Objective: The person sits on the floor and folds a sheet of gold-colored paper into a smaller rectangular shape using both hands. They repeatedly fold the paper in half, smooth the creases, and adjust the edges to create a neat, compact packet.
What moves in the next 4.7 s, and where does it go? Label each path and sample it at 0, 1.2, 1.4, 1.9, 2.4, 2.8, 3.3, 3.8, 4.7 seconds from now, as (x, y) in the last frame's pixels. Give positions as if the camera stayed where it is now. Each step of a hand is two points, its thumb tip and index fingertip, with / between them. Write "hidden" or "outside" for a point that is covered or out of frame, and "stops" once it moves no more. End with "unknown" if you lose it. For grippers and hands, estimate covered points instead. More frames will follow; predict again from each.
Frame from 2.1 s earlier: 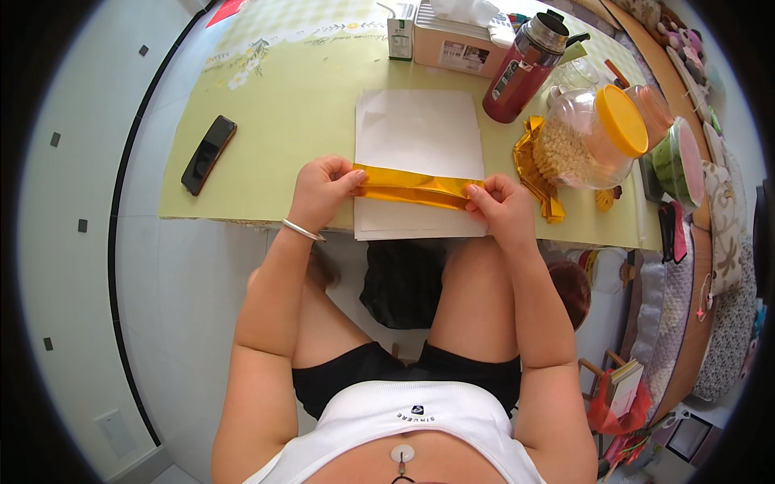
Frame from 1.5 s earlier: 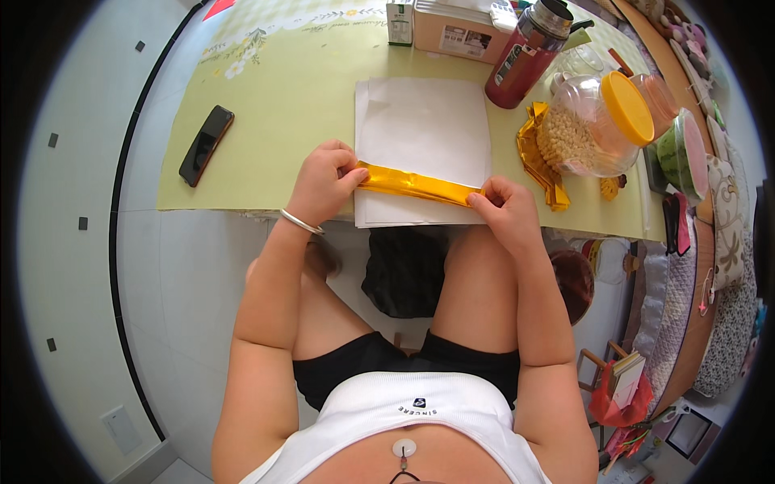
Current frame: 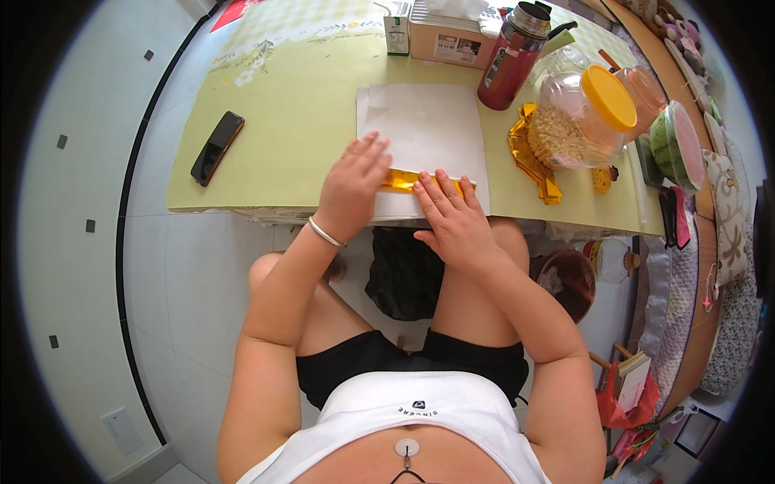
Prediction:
gold foil paper sheet: (414, 183) (418, 172) (419, 170) (420, 166) (426, 178) (424, 164) (416, 168) (403, 167) (404, 160)
left hand: (373, 176)/(388, 151) (396, 175)/(403, 170) (417, 194)/(424, 174) (421, 181)/(420, 171) (391, 171)/(404, 173) (415, 213)/(410, 197) (384, 187)/(385, 175) (362, 181)/(353, 175) (431, 230)/(417, 164)
right hand: (418, 235)/(419, 185) (475, 179)/(467, 148) (482, 176)/(470, 147) (465, 190)/(457, 177) (482, 193)/(468, 176) (449, 192)/(452, 189) (453, 159)/(460, 157) (432, 143)/(443, 140) (452, 143)/(455, 117)

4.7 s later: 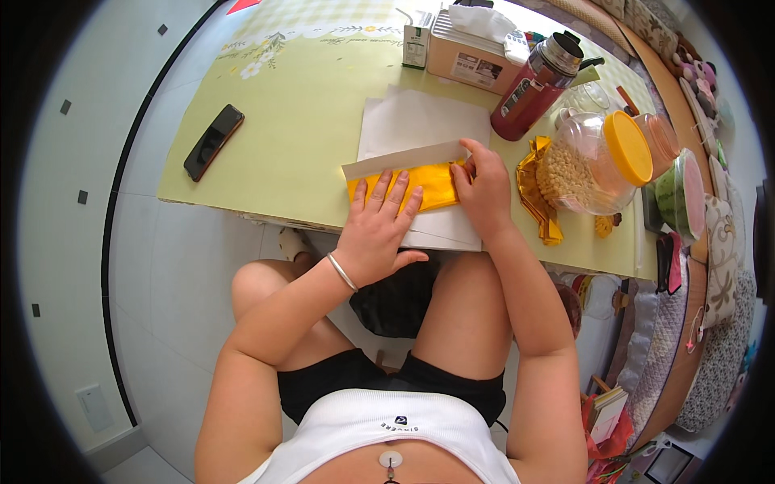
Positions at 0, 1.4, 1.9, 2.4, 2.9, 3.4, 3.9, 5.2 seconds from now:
left hand: (424, 256)/(418, 188) (425, 201)/(419, 200) (416, 203)/(407, 206) (413, 200)/(403, 207) (413, 199)/(403, 207) (413, 197)/(402, 206) (348, 206)/(369, 192) (375, 194)/(379, 173)
right hand: (457, 168)/(464, 142) (466, 194)/(466, 192) (452, 197)/(457, 170) (409, 258)/(426, 195) (409, 252)/(425, 191) (409, 256)/(423, 190) (424, 263)/(408, 222) (410, 215)/(421, 208)

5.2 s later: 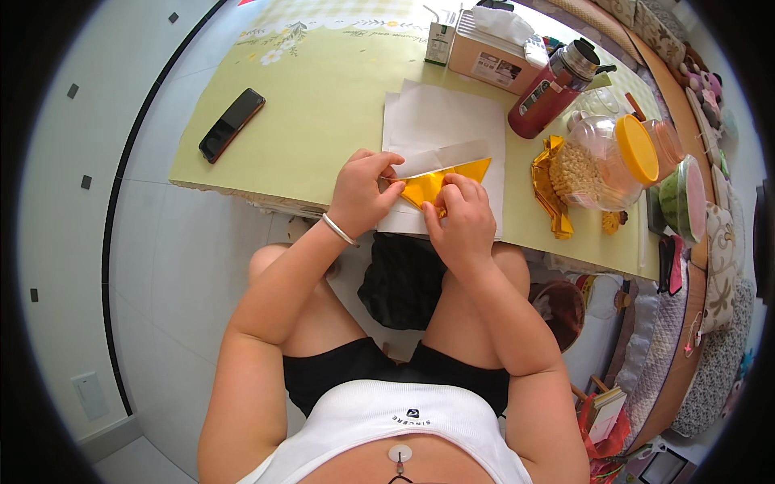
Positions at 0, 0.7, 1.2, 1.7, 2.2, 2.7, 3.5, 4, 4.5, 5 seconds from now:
gold foil paper sheet: (432, 183) (435, 181) (434, 182) (440, 185) (442, 188) (435, 191) (431, 197) (441, 182) (417, 209) (485, 250)
left hand: (396, 182)/(401, 161) (393, 183)/(397, 167) (401, 215)/(406, 191) (412, 183)/(410, 152) (417, 214)/(420, 177) (422, 269)/(436, 209) (405, 222)/(406, 202) (404, 209)/(408, 200) (368, 193)/(374, 193) (448, 239)/(454, 237)
right hand: (430, 204)/(441, 198) (427, 201)/(423, 180) (427, 202)/(424, 179) (475, 156)/(457, 121) (462, 207)/(469, 161) (462, 236)/(459, 185) (450, 207)/(452, 166) (581, 178)/(595, 151) (490, 221)/(493, 179) (520, 260)/(521, 248)

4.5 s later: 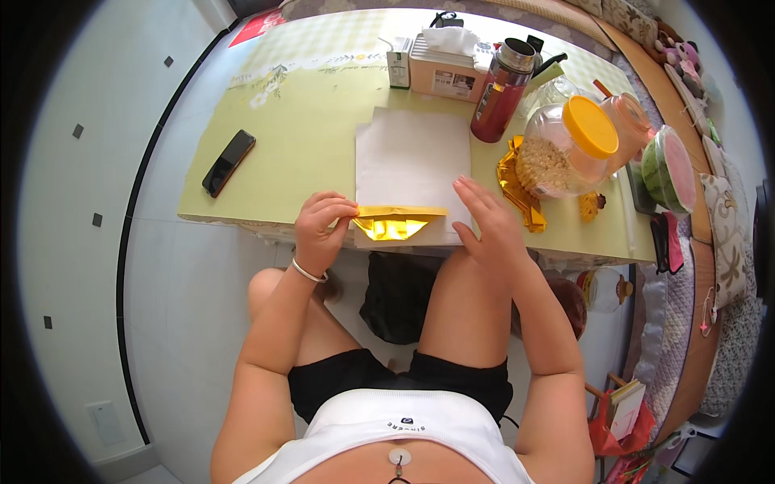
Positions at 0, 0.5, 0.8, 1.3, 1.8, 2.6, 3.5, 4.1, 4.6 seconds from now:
gold foil paper sheet: (396, 223) (462, 253) (482, 247) (483, 254) (498, 259) (412, 282) (407, 299) (403, 214) (378, 206)
left hand: (348, 212)/(353, 211) (423, 245)/(426, 242) (440, 246)/(443, 241) (445, 250)/(446, 249) (448, 266)/(451, 261) (404, 288)/(399, 289) (394, 292)/(387, 292) (378, 234)/(393, 221) (369, 198)/(372, 191)
right hand: (462, 224)/(457, 184) (498, 258)/(496, 246) (516, 253)/(518, 251) (521, 258)/(519, 248) (539, 262)/(538, 250) (491, 219)/(489, 211) (487, 214)/(486, 207) (419, 177)/(419, 167) (435, 172)/(398, 163)

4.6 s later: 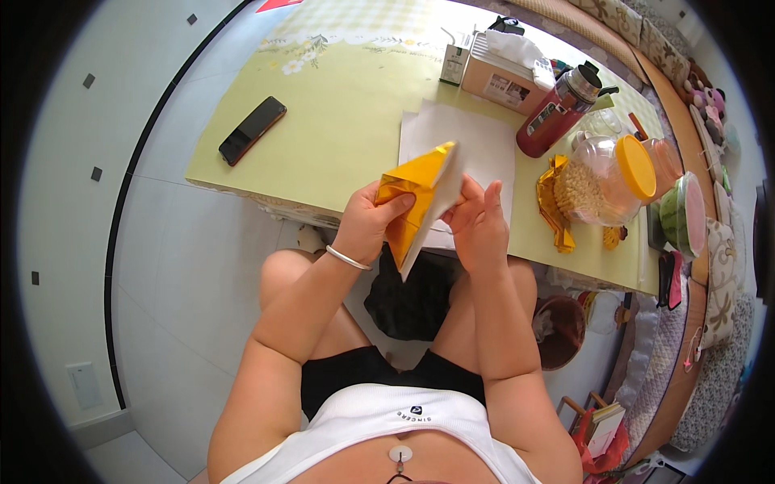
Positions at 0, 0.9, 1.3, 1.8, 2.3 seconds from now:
gold foil paper sheet: (419, 203) (418, 191) (414, 208) (414, 217) (412, 235)
left hand: (412, 194)/(415, 186) (368, 170)/(389, 147) (379, 186)/(382, 157) (357, 191)/(361, 180) (396, 230)/(399, 218)
right hand: (490, 181)/(447, 162) (454, 208)/(450, 180) (454, 215)/(444, 195) (456, 213)/(451, 187) (433, 227)/(427, 204)

